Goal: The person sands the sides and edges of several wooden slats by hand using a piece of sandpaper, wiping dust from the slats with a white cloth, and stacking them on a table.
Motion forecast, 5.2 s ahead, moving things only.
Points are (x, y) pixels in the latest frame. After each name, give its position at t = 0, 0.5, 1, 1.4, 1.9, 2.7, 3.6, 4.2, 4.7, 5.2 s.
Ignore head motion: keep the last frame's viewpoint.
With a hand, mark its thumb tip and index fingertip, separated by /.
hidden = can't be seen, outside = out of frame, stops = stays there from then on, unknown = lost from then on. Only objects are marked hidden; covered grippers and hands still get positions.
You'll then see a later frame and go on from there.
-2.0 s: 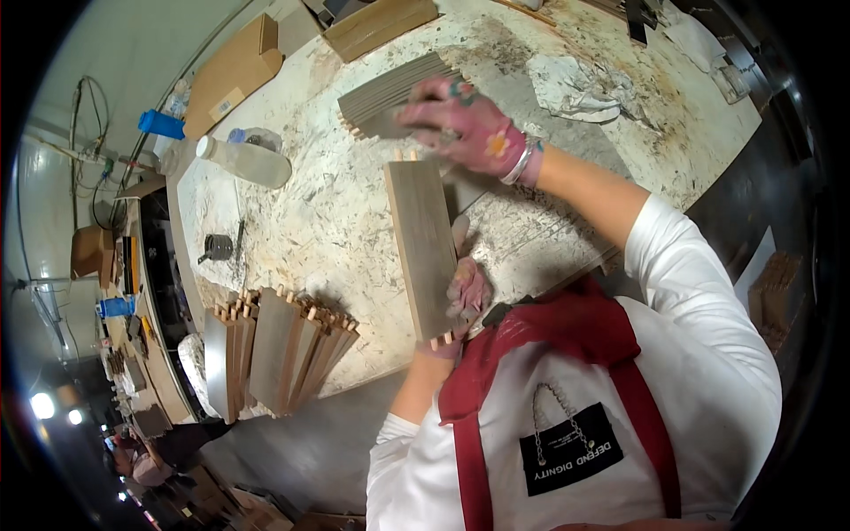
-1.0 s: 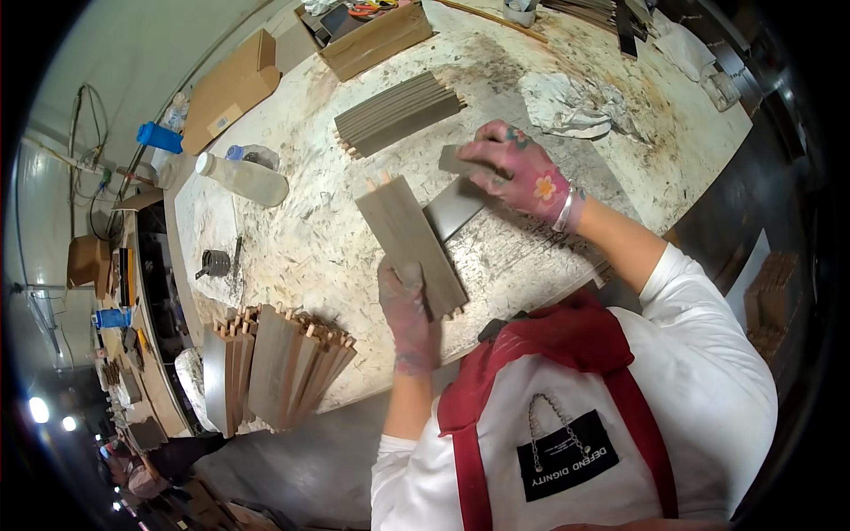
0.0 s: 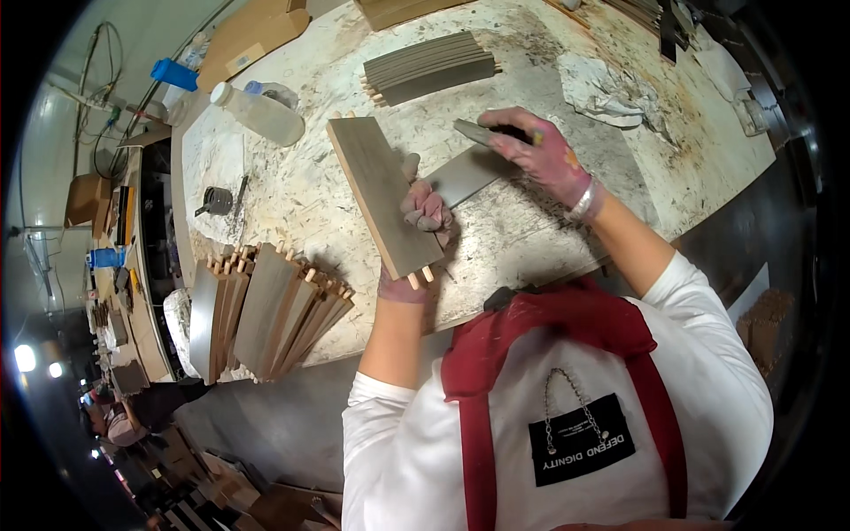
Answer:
folded grey sandpaper: (481, 134) (378, 211) (385, 111) (437, 125) (442, 175) (536, 150) (523, 117) (532, 133) (416, 177) (440, 202)
grey wooden slat with dowels: (384, 196) (414, 248) (423, 216) (272, 295) (273, 283) (259, 300) stops
grey wooden slat with dowels: (469, 173) (469, 173) (469, 173) (469, 173) (469, 173) (469, 173) (500, 150) (501, 150) (493, 153) (482, 161)
left hand: (396, 186)/(413, 151) (414, 200)/(426, 177) (426, 212)/(462, 191) (246, 334)/(234, 301) (266, 309)/(251, 274) (397, 225)/(376, 200) (493, 185)/(485, 144) (490, 183)/(483, 144) (527, 212)/(519, 187) (524, 214)/(517, 183)
right hand: (488, 143)/(481, 125) (424, 249)/(400, 223) (410, 129)/(394, 103) (455, 139)/(441, 112) (459, 183)/(445, 162) (551, 163)/(545, 143) (524, 124)/(527, 110) (534, 143)/(536, 130) (417, 182)/(420, 177) (467, 197)/(444, 193)

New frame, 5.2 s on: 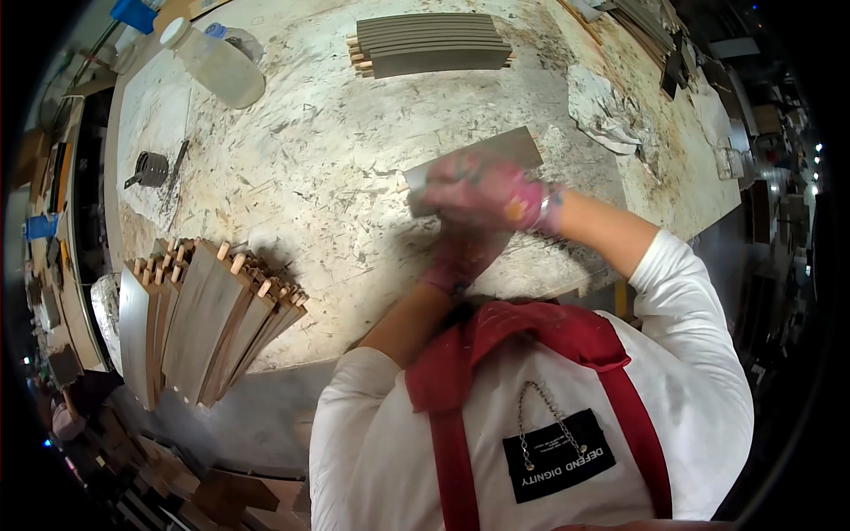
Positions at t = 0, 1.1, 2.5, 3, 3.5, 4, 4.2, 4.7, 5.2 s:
folded grey sandpaper: (422, 202) (552, 101) (565, 137) (418, 185) (468, 105) (510, 120) (577, 112) (547, 151) (576, 179)
grey wooden slat with dowels: (475, 162) (473, 149) (458, 145) (472, 159) (467, 167) (473, 174) (354, 251) (189, 334) (189, 334)
grey wooden slat with dowels: hidden hidden hidden hidden hidden hidden hidden (459, 60) (462, 79)
left hand: (504, 224)/(503, 191) (455, 157)/(448, 130) (432, 136)/(440, 115) (497, 190)/(501, 162) (472, 196)/(444, 146) (471, 204)/(458, 150) (350, 311)/(285, 260) (302, 306)/(265, 251) (438, 103)/(442, 52)
right hand: (453, 200)/(429, 192) (563, 109)/(556, 97) (571, 155)/(566, 133) (441, 199)/(424, 181) (476, 113)/(465, 92) (521, 137)/(515, 109) (583, 128)/(582, 103) (549, 169)/(545, 143) (583, 183)/(578, 168)

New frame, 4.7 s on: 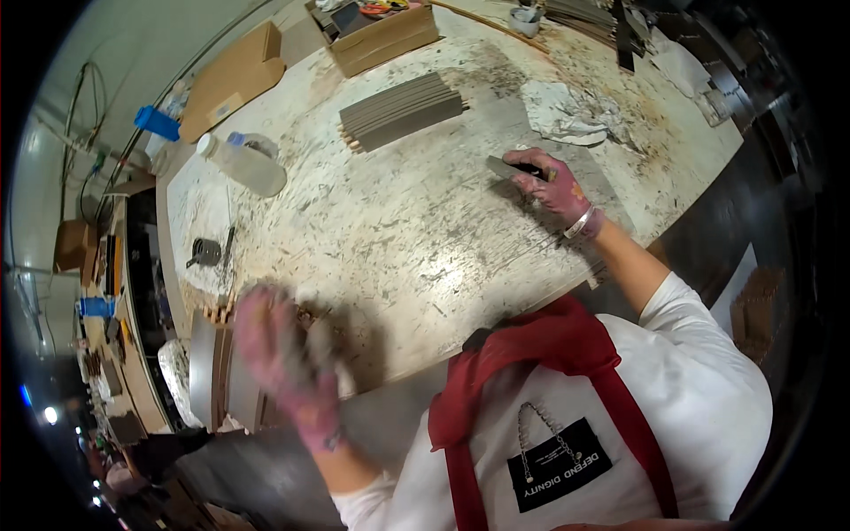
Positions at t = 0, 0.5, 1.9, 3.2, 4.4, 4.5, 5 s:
folded grey sandpaper: (506, 169) (549, 183) (386, 222) (496, 119) (375, 213) (378, 177) (396, 238)
grey wooden slat with dowels: (409, 123) (428, 134) (457, 204) (441, 191) (432, 206) (420, 206) (437, 192)
left hand: (316, 322)/(286, 286) (417, 161)/(404, 119) (487, 254)/(474, 222) (417, 213)/(415, 197) (477, 224)/(465, 202) (464, 211)/(458, 190) (395, 201)/(397, 192)
right hand: (511, 184)/(504, 163) (555, 185)/(550, 173) (399, 228)/(394, 218) (504, 121)/(496, 115) (392, 217)/(386, 216) (387, 179)/(378, 173) (413, 245)/(396, 242)

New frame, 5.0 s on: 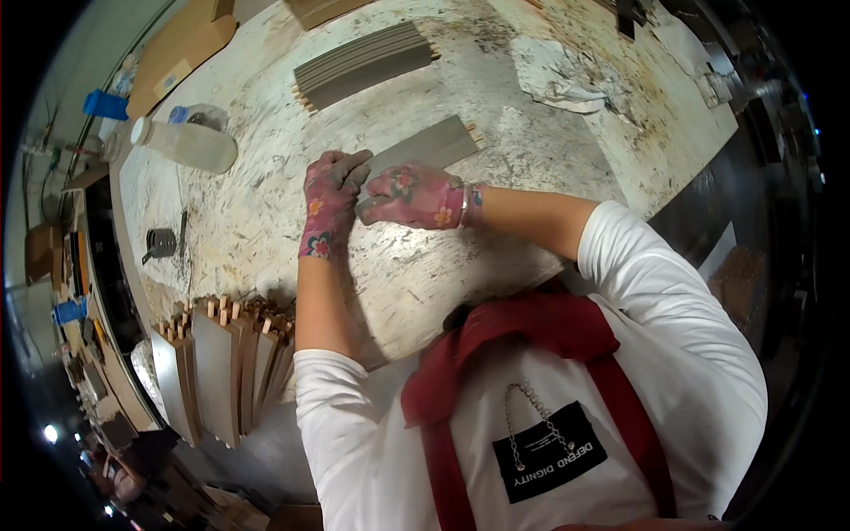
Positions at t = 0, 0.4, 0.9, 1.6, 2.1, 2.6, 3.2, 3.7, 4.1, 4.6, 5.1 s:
folded grey sandpaper: (367, 210) (530, 132) (501, 123) (529, 150) (524, 144) (525, 138) (488, 160) (407, 272) (516, 162) (490, 135) (387, 176)
grey wooden slat with dowels: (414, 157) (414, 152) (208, 353) (209, 382) stops
grey wooden slat with dowels: hidden hidden hidden (386, 64) (386, 124) (399, 105) (450, 194) (445, 200) (440, 200) (451, 203) (441, 208)
stack of grey wooden slats: (363, 64) (363, 64) (363, 64) (363, 64) (390, 127) (384, 116) stops
left hand: (366, 168)/(367, 156) (409, 170)/(399, 134) (245, 383)/(186, 362) (364, 83)/(348, 29) (373, 115)/(365, 103) (407, 133)/(377, 77) (463, 222)/(440, 176) (408, 200)/(412, 172) (415, 202)/(420, 177) (474, 209)/(466, 175) (485, 208)/(474, 189)
right hand: (386, 217)/(367, 214) (539, 144)/(535, 125) (512, 137)/(503, 114) (540, 154)/(528, 141) (536, 150)/(525, 137) (538, 141)/(524, 129) (492, 172)/(486, 154) (426, 279)/(405, 275) (525, 180)/(508, 169) (503, 149)/(489, 122) (409, 185)/(393, 178)

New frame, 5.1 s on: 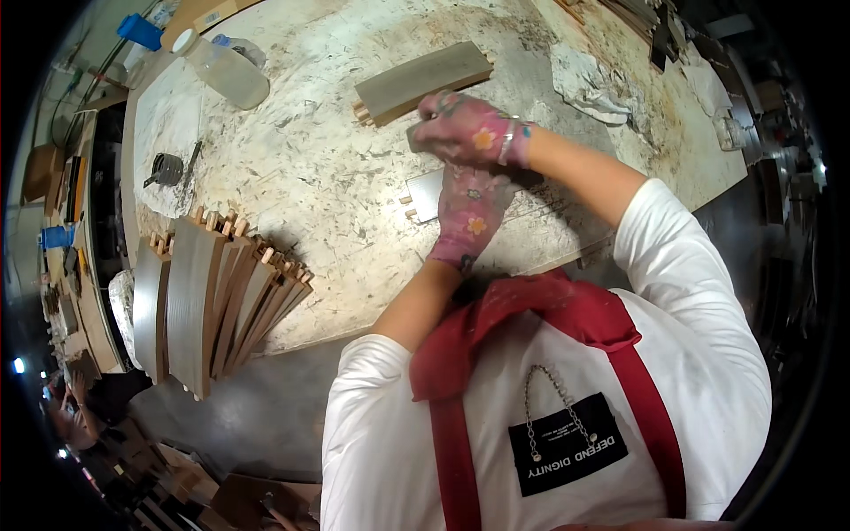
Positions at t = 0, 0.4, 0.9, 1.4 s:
folded grey sandpaper: (417, 138) (553, 90) (529, 169) (391, 192)
grey wooden slat with dowels: (458, 186) (477, 159) (457, 158) (459, 164)
left hand: (502, 192)/(494, 172) (480, 166)/(471, 127) (473, 178)/(470, 135) (499, 204)/(488, 177)
right hand: (436, 151)/(423, 142) (562, 97)/(556, 85) (531, 184)/(526, 159) (417, 198)/(399, 196)

